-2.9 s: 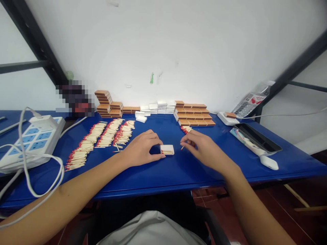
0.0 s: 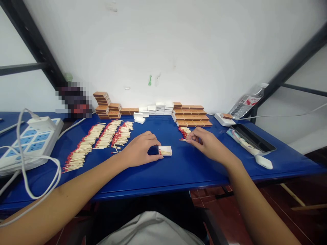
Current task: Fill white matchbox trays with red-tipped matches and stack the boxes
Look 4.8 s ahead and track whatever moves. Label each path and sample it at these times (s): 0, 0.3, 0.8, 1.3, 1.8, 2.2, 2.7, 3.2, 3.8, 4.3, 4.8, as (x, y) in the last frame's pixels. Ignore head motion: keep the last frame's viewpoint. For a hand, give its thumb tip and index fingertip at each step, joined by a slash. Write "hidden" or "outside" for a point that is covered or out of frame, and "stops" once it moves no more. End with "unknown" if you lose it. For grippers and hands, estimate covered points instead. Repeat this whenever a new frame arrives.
red-tipped match: (183, 140) (179, 145) (176, 143) (166, 150) hidden hidden hidden hidden hidden hidden hidden
red-tipped match: hidden (180, 141) (180, 141) (180, 141) (180, 141) (185, 140) (188, 139) (187, 140) (164, 149) hidden hidden
right hand: (188, 139)/(190, 142) (186, 143)/(186, 146) (179, 144)/(182, 146) (171, 147)/(172, 149) (186, 138)/(187, 139) (188, 139)/(190, 142) (191, 138)/(193, 140) (191, 138)/(192, 141) (169, 148)/(168, 151) (171, 149)/(171, 152) (193, 138)/(193, 139)

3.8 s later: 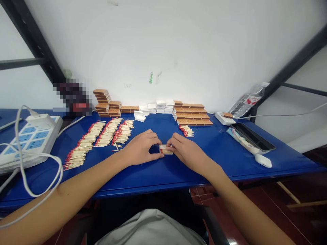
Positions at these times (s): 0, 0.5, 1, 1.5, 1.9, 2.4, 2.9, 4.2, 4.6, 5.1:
red-tipped match: hidden hidden (190, 137) (190, 137) (177, 142) hidden hidden hidden hidden hidden
right hand: (170, 146)/(169, 149) (172, 147)/(172, 151) (194, 137)/(194, 138) (194, 136)/(195, 139) (183, 141)/(183, 143) (187, 134)/(186, 136) (191, 136)/(191, 137) (190, 136)/(193, 139) stops

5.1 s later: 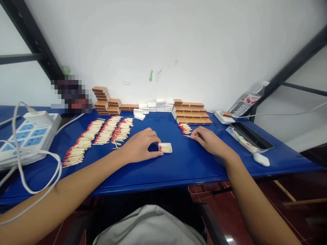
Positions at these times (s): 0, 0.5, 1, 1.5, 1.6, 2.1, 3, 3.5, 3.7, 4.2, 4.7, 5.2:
red-tipped match: (188, 136) (165, 146) hidden hidden hidden hidden hidden hidden hidden hidden hidden hidden
red-tipped match: hidden hidden (185, 135) (188, 135) (189, 136) (187, 137) (165, 147) hidden hidden hidden hidden hidden
red-tipped match: hidden hidden hidden hidden hidden hidden hidden hidden hidden hidden (184, 135) (191, 142)
right hand: (190, 135)/(193, 138) (167, 146)/(168, 149) (188, 134)/(189, 133) (190, 135)/(193, 137) (192, 136)/(195, 137) (189, 136)/(193, 138) (171, 146)/(170, 148) (191, 133)/(192, 134) (190, 133)/(191, 134) (190, 134)/(192, 135) (189, 135)/(192, 137) (193, 137)/(195, 140)

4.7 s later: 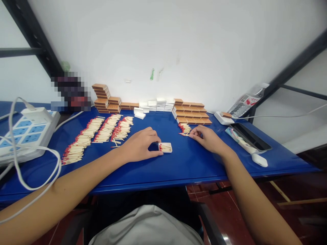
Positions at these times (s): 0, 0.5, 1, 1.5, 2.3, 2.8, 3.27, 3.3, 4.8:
red-tipped match: (184, 135) (191, 141) (189, 147) (187, 142) hidden hidden hidden hidden hidden
right hand: (189, 135)/(192, 137) (193, 136)/(195, 139) (192, 146)/(194, 149) (188, 141)/(188, 142) (172, 141)/(172, 143) (189, 136)/(189, 137) (183, 136)/(187, 139) (183, 136)/(186, 139) (187, 135)/(186, 133)

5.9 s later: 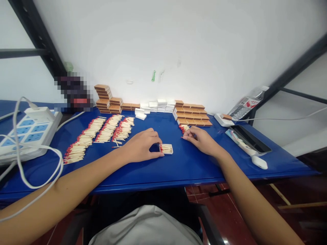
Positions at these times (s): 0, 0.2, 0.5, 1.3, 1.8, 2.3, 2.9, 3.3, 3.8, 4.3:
red-tipped match: (182, 137) (178, 140) (164, 145) hidden hidden hidden hidden hidden hidden hidden
red-tipped match: hidden hidden hidden hidden (188, 137) (187, 137) (166, 147) hidden hidden hidden
right hand: (184, 137)/(185, 138) (178, 140)/(178, 142) (166, 145)/(166, 147) (180, 147)/(181, 149) (192, 137)/(193, 139) (190, 136)/(191, 138) (170, 149)/(170, 150) (167, 146)/(168, 149) (165, 147)/(169, 148) (168, 148)/(171, 150)

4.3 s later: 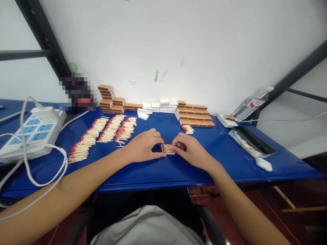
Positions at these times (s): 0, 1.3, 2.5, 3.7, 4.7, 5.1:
right hand: (170, 148)/(173, 150) (168, 147)/(167, 148) (175, 146)/(170, 146) (190, 135)/(190, 136) (188, 138)/(190, 140) (189, 138)/(192, 140)

